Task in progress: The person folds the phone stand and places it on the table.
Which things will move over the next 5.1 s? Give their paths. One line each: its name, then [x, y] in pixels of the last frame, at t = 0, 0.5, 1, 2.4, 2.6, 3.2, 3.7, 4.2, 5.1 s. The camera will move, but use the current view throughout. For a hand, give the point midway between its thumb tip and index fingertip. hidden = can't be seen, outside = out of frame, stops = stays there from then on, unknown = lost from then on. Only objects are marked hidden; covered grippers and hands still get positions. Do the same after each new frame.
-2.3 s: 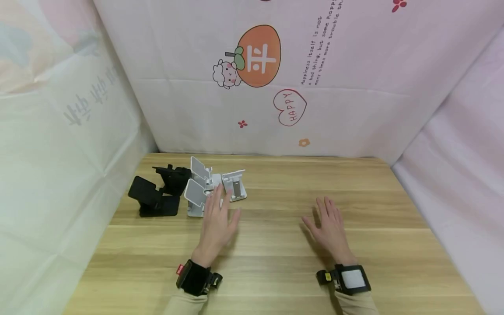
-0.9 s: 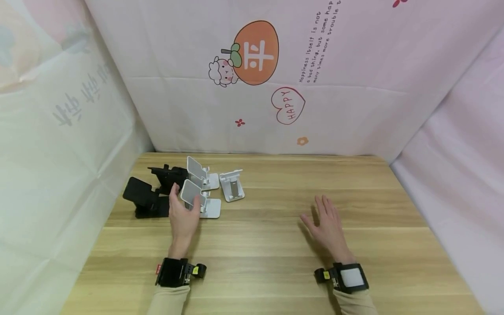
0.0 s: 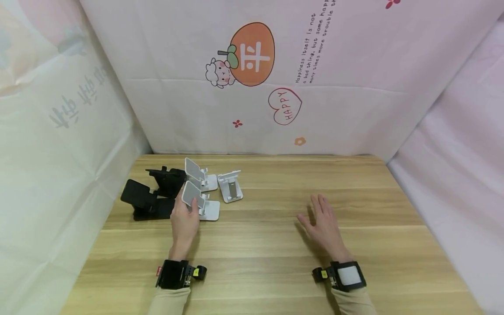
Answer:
white folding phone stand: [199, 202] [205, 206] [222, 208] [249, 224] [250, 224] [255, 219] stops
left hand: [195, 193] [203, 194] [219, 193] [257, 206] [259, 206] [264, 201] stops
right hand: [311, 207] [300, 208] [288, 211] [260, 219] [260, 220] [264, 218] stops

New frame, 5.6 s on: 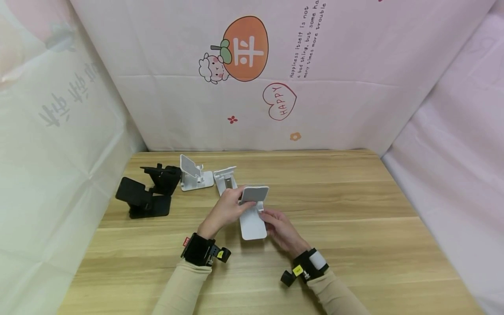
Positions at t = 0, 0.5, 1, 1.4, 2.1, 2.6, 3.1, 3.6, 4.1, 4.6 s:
white folding phone stand: [253, 213] [253, 214] [253, 214] [253, 213] [255, 214] [262, 213] [268, 207] [268, 202] stops
left hand: [260, 198] [260, 197] [260, 198] [263, 194] [267, 190] [270, 200] [275, 204] [274, 207] [274, 209] [278, 208]
right hand: [262, 214] [262, 214] [261, 214] [263, 213] [265, 213] [268, 209] [275, 203] stops

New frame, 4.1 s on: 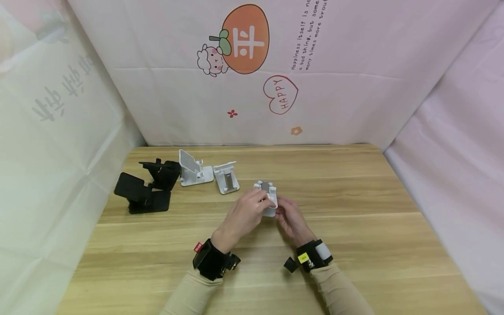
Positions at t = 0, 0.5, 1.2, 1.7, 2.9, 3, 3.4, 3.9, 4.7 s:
left hand: [274, 206] [279, 205] [263, 183] [259, 186] [260, 191] stops
right hand: [276, 197] [278, 198] [281, 198] [280, 198] [281, 195] [280, 195] [280, 197] [278, 198] [287, 195]

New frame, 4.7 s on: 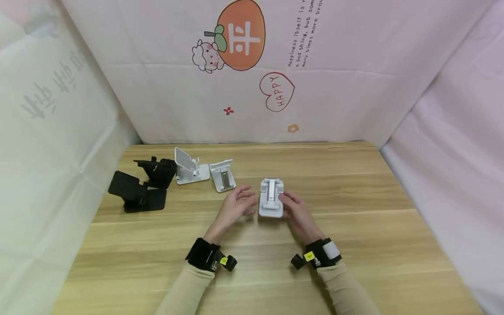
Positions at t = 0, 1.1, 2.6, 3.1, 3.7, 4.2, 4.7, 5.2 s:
white folding phone stand: [271, 198] [307, 187] stops
white folding phone stand: [223, 176] [223, 176] [223, 176] [223, 176] [224, 174] [224, 174] [225, 176] [234, 178]
left hand: [258, 192] [256, 193] [228, 174] [220, 167] [227, 162] [226, 162] [226, 161] [234, 160]
right hand: [284, 193] [321, 180] [323, 182] [325, 182] [328, 176] [324, 174] [320, 175] [299, 180]

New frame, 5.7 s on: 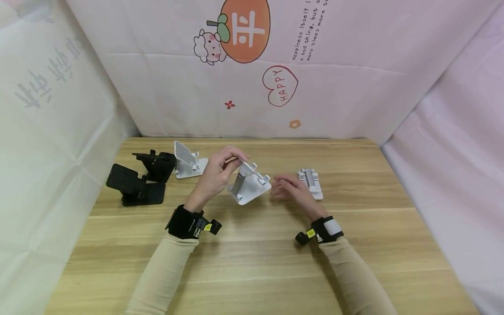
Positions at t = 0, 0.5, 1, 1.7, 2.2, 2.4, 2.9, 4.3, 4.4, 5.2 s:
white folding phone stand: [250, 184] [253, 198] [253, 204] [251, 187] [253, 178] [253, 177] [257, 177] [250, 184] stops
left hand: [249, 161] [257, 175] [258, 181] [258, 159] [257, 160] [258, 163] [261, 169] [258, 175] stops
right hand: [281, 180] [263, 189] [258, 201] [263, 191] [264, 181] [265, 182] [265, 183] [262, 189] stops

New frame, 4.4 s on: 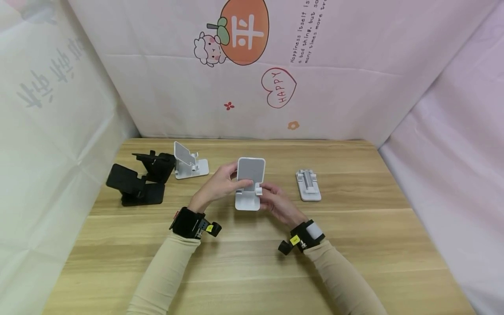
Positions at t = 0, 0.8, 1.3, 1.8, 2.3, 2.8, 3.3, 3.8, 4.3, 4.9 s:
white folding phone stand: [250, 184] [249, 187] [249, 189] [249, 190] [249, 190] [250, 189] [250, 191] [252, 192] [256, 191] [260, 188]
left hand: [257, 176] [257, 175] [257, 174] [258, 173] [257, 174] [260, 170] [265, 171] [265, 174] [268, 179] [269, 186]

